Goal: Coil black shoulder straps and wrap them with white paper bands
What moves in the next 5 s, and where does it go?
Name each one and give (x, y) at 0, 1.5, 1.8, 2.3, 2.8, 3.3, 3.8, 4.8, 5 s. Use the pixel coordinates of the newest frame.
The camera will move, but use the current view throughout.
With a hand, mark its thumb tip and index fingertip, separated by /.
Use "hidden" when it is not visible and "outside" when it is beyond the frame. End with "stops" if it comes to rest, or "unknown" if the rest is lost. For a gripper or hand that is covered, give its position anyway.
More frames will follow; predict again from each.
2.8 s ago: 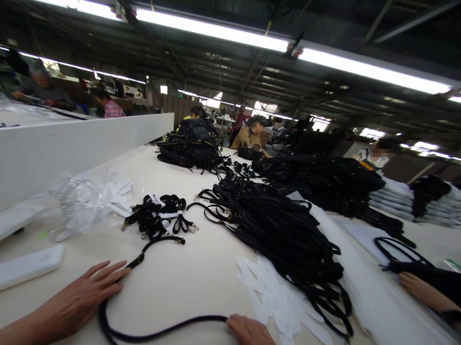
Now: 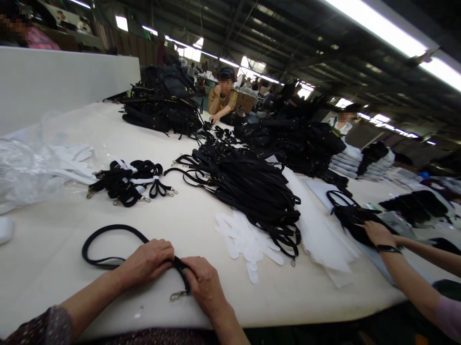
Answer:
black shoulder strap: (137, 249) (146, 258) (152, 264) (163, 283) (159, 272) (155, 265) (146, 265) stops
left hand: (170, 261)/(170, 264) (165, 260)/(167, 261) (175, 273)/(180, 270) (144, 293)/(158, 274) (148, 271)/(153, 272) (148, 272)/(157, 264) (139, 263)/(147, 244) (132, 256)/(149, 249) (135, 256)/(148, 250)
right hand: (187, 271)/(180, 261) (194, 264)/(193, 268) (185, 258)/(190, 261) (182, 258)/(181, 259) (172, 259)/(170, 262) (161, 270)/(164, 266) (164, 264)/(165, 267) (165, 267)/(163, 267) (164, 266)/(160, 267)

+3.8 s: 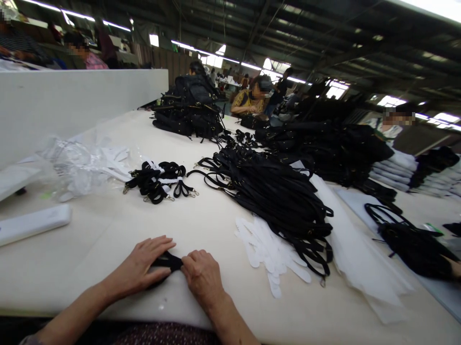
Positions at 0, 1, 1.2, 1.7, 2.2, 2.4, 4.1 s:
black shoulder strap: (170, 262) (170, 264) (170, 262) (171, 259) (173, 261) (177, 262) (190, 258)
left hand: (164, 258)/(172, 242) (158, 251)/(173, 247) (161, 252)/(172, 247) (157, 253)/(169, 249) (152, 254)/(163, 241) (164, 276)/(175, 242) (182, 257)/(186, 253)
right hand: (186, 263)/(187, 267) (187, 266)/(184, 266) (186, 266)/(182, 266) (189, 266)/(187, 263) (194, 264)/(191, 265) (194, 264)/(190, 264) (220, 255)/(216, 250)

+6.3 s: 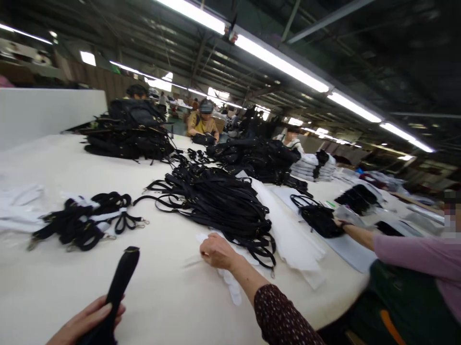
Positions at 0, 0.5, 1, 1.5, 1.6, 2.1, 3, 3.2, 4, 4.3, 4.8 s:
black shoulder strap: (117, 287) (118, 297) (111, 295) (117, 305) (117, 305) (116, 301) (116, 304) (116, 304) (115, 308) stops
white paper band: (196, 259) (142, 289) (124, 287) (124, 314) (123, 311) (124, 295) (124, 298) (124, 298) (124, 302) (121, 300) (119, 301)
left hand: (115, 301)/(119, 296) (119, 294)/(119, 270) (113, 294)/(118, 281) (110, 311)/(122, 296) (109, 311)/(123, 295) (109, 310)/(120, 290) (109, 313)/(118, 288) (109, 313)/(118, 288) (111, 316)/(121, 290) stops
right hand: (203, 254)/(202, 256) (138, 282)/(132, 281) (129, 296)/(133, 284) (135, 319)/(112, 319) (130, 322)/(111, 323) (125, 298)/(121, 296) (127, 293)/(126, 296) (128, 293)/(126, 296) (124, 295)/(124, 297) stops

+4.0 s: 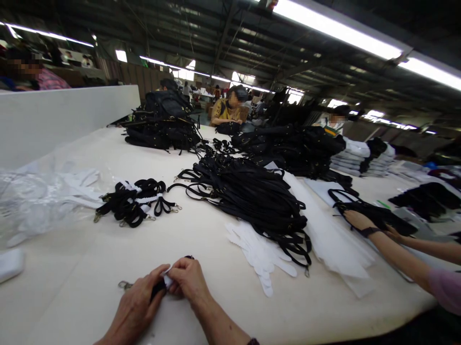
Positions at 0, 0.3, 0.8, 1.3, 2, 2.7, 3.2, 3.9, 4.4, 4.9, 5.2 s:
black shoulder strap: (161, 282) (161, 282) (159, 283) (159, 283) (159, 287) stops
left hand: (158, 287)/(165, 267) (159, 286)/(164, 265) (159, 287)/(164, 266) (160, 286)/(163, 266) (161, 280)/(164, 268) (160, 274)/(159, 273) (158, 274)/(156, 274) (156, 274)/(153, 273) (154, 276)/(153, 274) (156, 279)/(157, 275) (158, 282)/(160, 278)
right hand: (169, 272)/(168, 274) (168, 273)/(168, 271) (168, 273)/(168, 271) (167, 272)/(166, 268) (169, 271)/(170, 271) (166, 274)/(171, 271) (166, 273)/(164, 276) (164, 275)/(161, 274) (164, 274)/(164, 276) (166, 276)/(163, 275) (168, 277)/(163, 264)

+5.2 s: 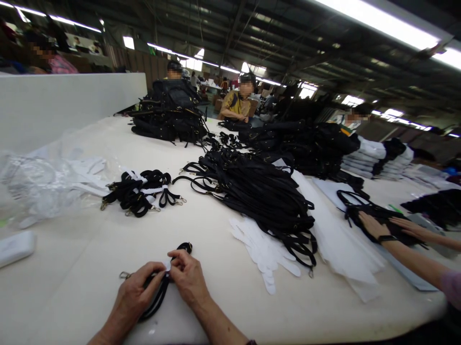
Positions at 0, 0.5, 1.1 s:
black shoulder strap: (162, 280) (160, 276) (173, 255)
left hand: (163, 273)/(165, 269) (163, 286)/(161, 263) (161, 260)/(166, 255)
right hand: (173, 269)/(167, 256) (171, 269)/(168, 268) (181, 281)/(171, 283)

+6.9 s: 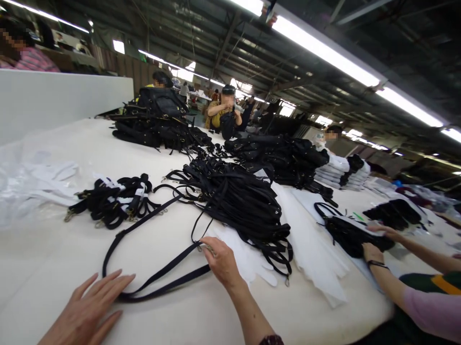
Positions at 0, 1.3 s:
black shoulder strap: (133, 293) (120, 313)
left hand: (117, 307)/(132, 279) (103, 311)/(121, 305)
right hand: (207, 247)/(201, 240) (200, 265)/(195, 267)

